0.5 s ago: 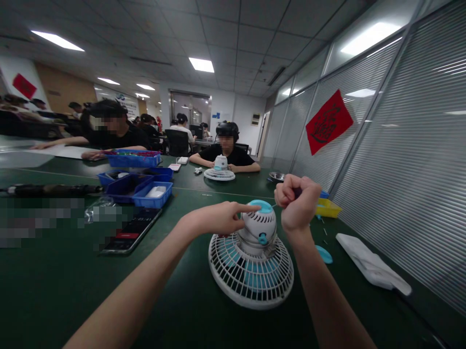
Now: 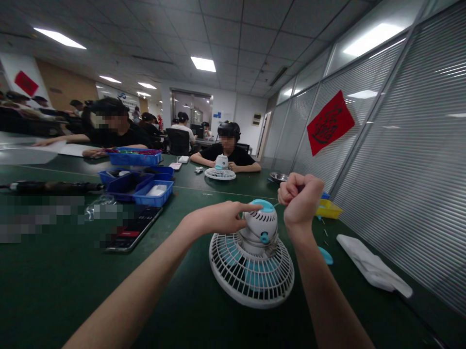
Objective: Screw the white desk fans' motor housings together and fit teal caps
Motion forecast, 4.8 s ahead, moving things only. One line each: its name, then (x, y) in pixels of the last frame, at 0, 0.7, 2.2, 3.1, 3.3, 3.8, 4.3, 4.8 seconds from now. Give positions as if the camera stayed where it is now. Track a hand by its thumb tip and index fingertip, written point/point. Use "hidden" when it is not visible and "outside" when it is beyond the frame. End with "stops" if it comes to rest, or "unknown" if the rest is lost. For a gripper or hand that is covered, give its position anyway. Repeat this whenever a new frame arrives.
purple-handled screwdriver: (288, 197) (294, 197) (302, 204) (278, 207) (277, 208) (280, 208) (277, 211) (275, 212)
left hand: (246, 224)/(261, 207) (247, 224)/(264, 208) (247, 220)/(258, 206) (237, 212)/(239, 199) (234, 227)/(230, 221) (239, 237)/(229, 238) stops
right hand: (313, 162)/(296, 193) (328, 157)/(307, 190) (322, 159)/(313, 192) (283, 173)/(287, 200) (278, 174)/(285, 200) (285, 170)/(288, 200) (275, 174)/(281, 203) (276, 174)/(280, 203)

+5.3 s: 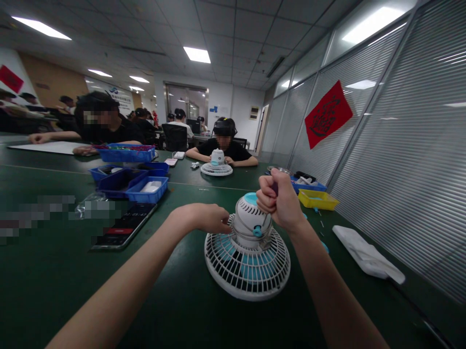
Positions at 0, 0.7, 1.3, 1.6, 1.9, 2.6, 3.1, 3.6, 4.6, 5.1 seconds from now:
left hand: (232, 231)/(224, 231) (233, 229)/(224, 232) (232, 229)/(223, 231) (231, 227)/(222, 228) (231, 227)/(222, 229) (231, 226)/(226, 227) (231, 227)/(227, 226) (232, 227)/(227, 226) (234, 236)/(228, 232) (230, 240)/(228, 235)
right hand: (267, 166)/(274, 195) (268, 164)/(273, 195) (261, 167)/(268, 195) (261, 169)/(268, 195) (262, 169)/(269, 194) (271, 161)/(268, 187) (286, 158)/(277, 184) (286, 157)/(276, 185) (286, 160)/(279, 187) (285, 161)/(278, 188)

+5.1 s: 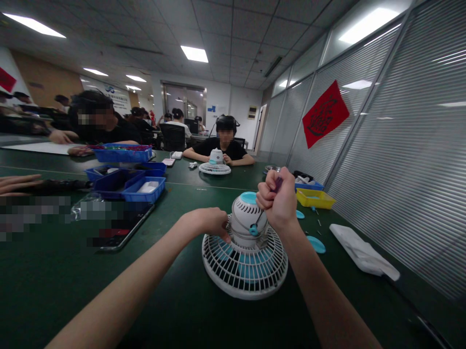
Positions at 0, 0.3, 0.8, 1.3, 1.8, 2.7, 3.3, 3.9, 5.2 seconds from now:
white desk fan with teal cap: (245, 244) (245, 245) (245, 245) (245, 245) (245, 245) (245, 244) (247, 172) stops
purple-handled screwdriver: (269, 201) (270, 200) (267, 201) (266, 200) (264, 202) (240, 314) (258, 229) stops
left hand: (227, 240)/(225, 234) (227, 241)/(225, 234) (227, 240)/(225, 233) (228, 240)/(225, 233) (228, 240)/(225, 233) (229, 240)/(225, 232) (228, 217)/(224, 214) (221, 218)/(217, 224) (222, 217)/(219, 221)
right hand: (281, 160)/(274, 187) (280, 163)/(275, 188) (276, 168)/(273, 188) (274, 165)/(271, 189) (270, 165)/(268, 190) (239, 307)/(237, 308) (245, 223)/(246, 227) stops

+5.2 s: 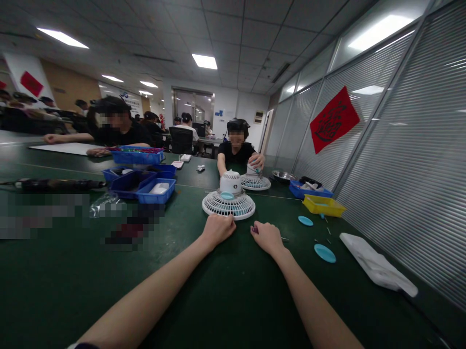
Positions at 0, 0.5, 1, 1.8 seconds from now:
left hand: (230, 221)/(227, 224) (231, 221)/(231, 216) stops

